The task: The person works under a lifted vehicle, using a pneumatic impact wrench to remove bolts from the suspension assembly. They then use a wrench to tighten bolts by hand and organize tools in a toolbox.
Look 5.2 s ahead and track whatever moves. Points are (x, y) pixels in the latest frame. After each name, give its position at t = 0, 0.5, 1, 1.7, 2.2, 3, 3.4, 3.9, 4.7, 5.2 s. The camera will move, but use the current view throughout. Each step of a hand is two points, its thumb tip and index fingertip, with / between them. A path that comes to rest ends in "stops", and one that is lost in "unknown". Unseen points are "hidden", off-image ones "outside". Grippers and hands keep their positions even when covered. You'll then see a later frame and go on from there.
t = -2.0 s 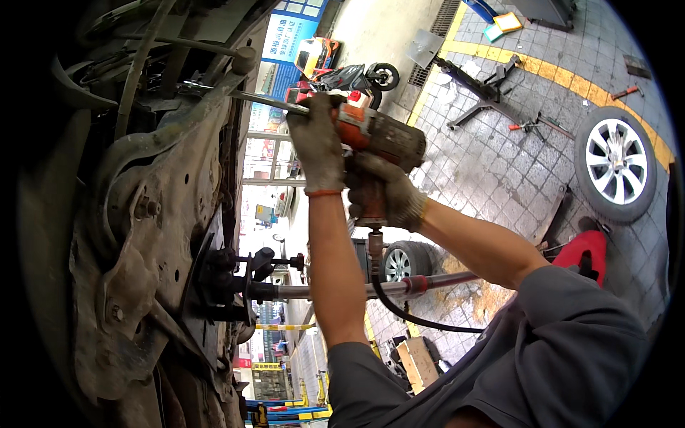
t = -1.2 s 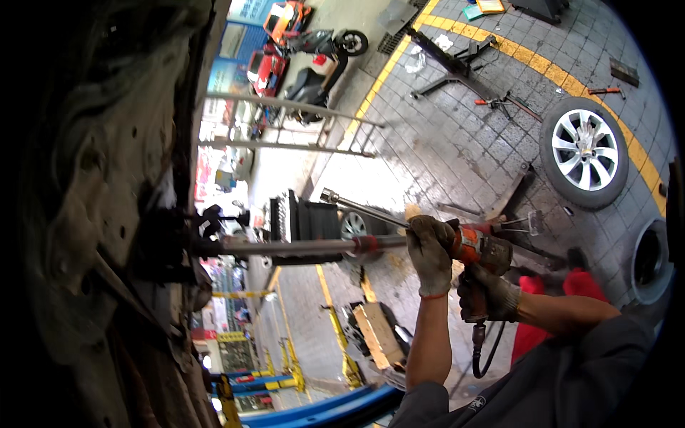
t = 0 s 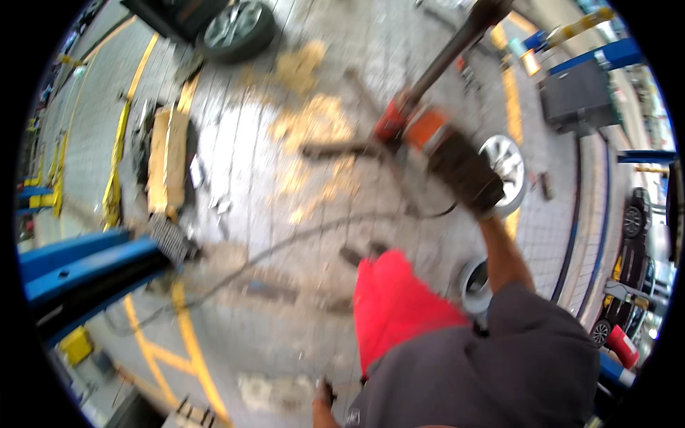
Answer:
orange pneumatic impact wrench: (449, 153) (406, 195) (407, 187) (353, 230) hidden hidden hidden hidden hidden hidden
long steel socket extension bar: hidden hidden hidden (225, 230) (219, 183) stops
left hand: (313, 321)/(322, 331) (302, 155)/(308, 168) (272, 170)/(279, 181) (231, 247)/(235, 259) (219, 206)/(220, 214) (214, 211)/(216, 220) (190, 202)/(194, 211) (181, 194)/(186, 200) (192, 192)/(193, 194) (170, 169)/(174, 168)
right hand: (428, 171)/(433, 174) (412, 223)/(417, 219) (408, 206)/(398, 196) (387, 257)/(397, 258) (384, 294)/(389, 298) (373, 183)/(381, 190) (346, 139)/(351, 147) (354, 110)/(363, 120) (320, 104)/(318, 113) (313, 109)/(318, 111)

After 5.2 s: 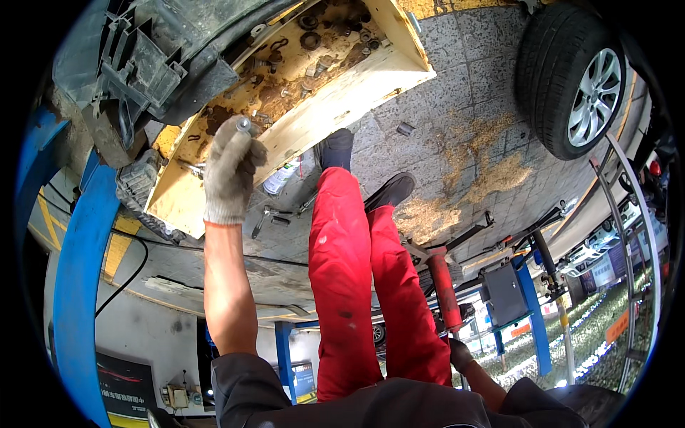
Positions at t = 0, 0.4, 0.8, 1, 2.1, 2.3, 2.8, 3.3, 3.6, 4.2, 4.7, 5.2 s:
silver flange nut: (244, 125) (290, 124) (303, 122) (312, 120) (334, 79) hidden hidden hidden hidden hidden hidden hidden
left hand: (243, 134)/(250, 121) (284, 143)/(289, 113) (303, 135)/(302, 110) (319, 138)/(304, 118) (348, 81)/(330, 71) (331, 51)/(327, 44) (339, 16)/(322, 14) unknown
right hand: (442, 350)/(442, 347) (436, 354)/(434, 344) (432, 356)/(430, 347) (429, 358)/(424, 349) (425, 358)/(422, 348) (424, 359)/(421, 351) (401, 356)/(398, 352) (392, 265)/(387, 252) (403, 253)/(398, 237) (480, 284)/(479, 264) (516, 321)/(521, 302) (511, 330)/(520, 312)

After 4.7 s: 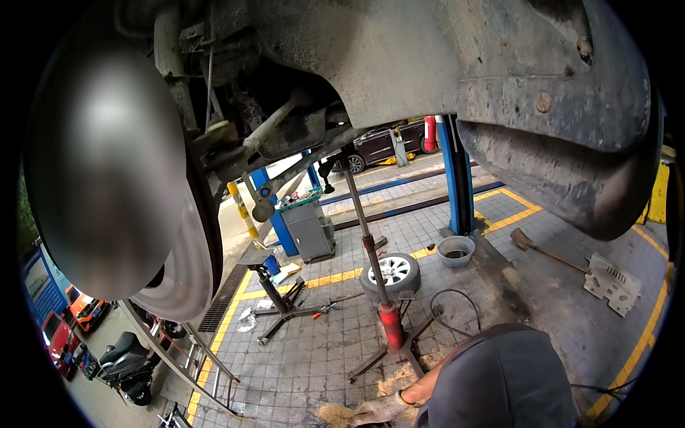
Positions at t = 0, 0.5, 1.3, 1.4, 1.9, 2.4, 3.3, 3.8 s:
right hand: (354, 421)/(348, 420) (358, 416)/(347, 414) outside outside outside outside outside outside

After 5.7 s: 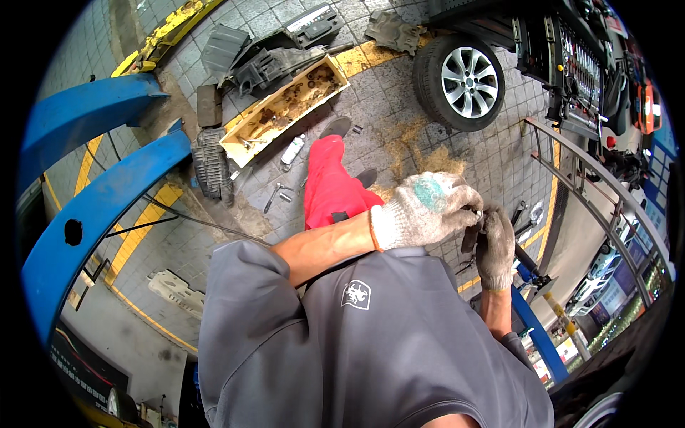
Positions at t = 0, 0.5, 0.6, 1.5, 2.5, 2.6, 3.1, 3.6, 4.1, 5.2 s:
silver flange nut: hidden hidden hidden (486, 225) (497, 229) (513, 242) (517, 365) hidden hidden outside
dull metal flange nut: (477, 214) (482, 211) (481, 208) (456, 201) (446, 204) (445, 204) hidden hidden hidden hidden
left hand: (471, 219)/(474, 206) (475, 217)/(477, 203) (475, 212)/(478, 200) (451, 215)/(456, 189) (441, 217)/(452, 200) (442, 206)/(449, 200) (509, 254)/(499, 259) (503, 372)/(489, 377) (501, 388)/(501, 396) outside
right hand: (498, 210)/(473, 214) (497, 218)/(471, 215) (498, 220)/(473, 217) (484, 224)/(481, 204) (498, 233)/(495, 218) (512, 247)/(509, 231) (516, 366)/(519, 362) (495, 366)/(502, 370) outside outside

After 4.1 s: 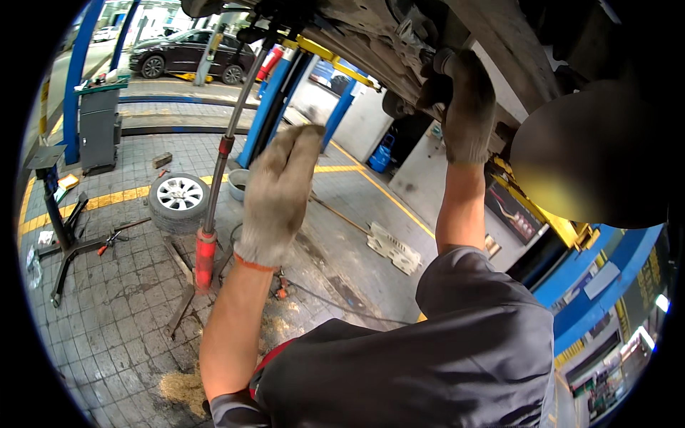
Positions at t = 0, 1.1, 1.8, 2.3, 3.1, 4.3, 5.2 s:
silver flange nut: hidden (418, 56) hidden hidden hidden hidden (397, 57)
left hand: (310, 154)/(313, 132) (416, 27)/(418, 37) (386, 52)/(401, 46) (369, 35)/(384, 31) (393, 53)/(392, 42) (414, 60)/(415, 55) (387, 62)/(393, 57)
right hand: (457, 54)/(435, 60) (455, 70)/(425, 66) (434, 69)/(428, 58) (423, 54)/(436, 41) (434, 59)/(439, 52) (439, 53)/(453, 47) (415, 54)/(425, 49)

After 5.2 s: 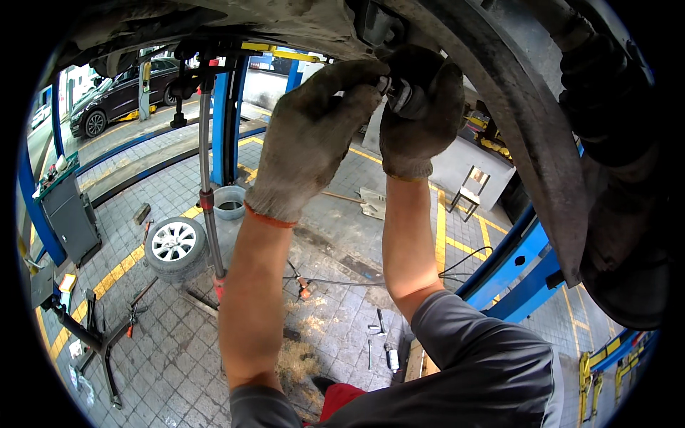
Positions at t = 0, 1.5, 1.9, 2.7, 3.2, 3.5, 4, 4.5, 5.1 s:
left hand: (375, 98)/(375, 81) (236, 393)/(234, 384) (191, 379)/(192, 365) (160, 227)/(174, 220) (131, 115)/(145, 110) (154, 52)/(169, 59) (163, 51)/(171, 56) (162, 53)/(171, 56) (156, 71)/(165, 63)

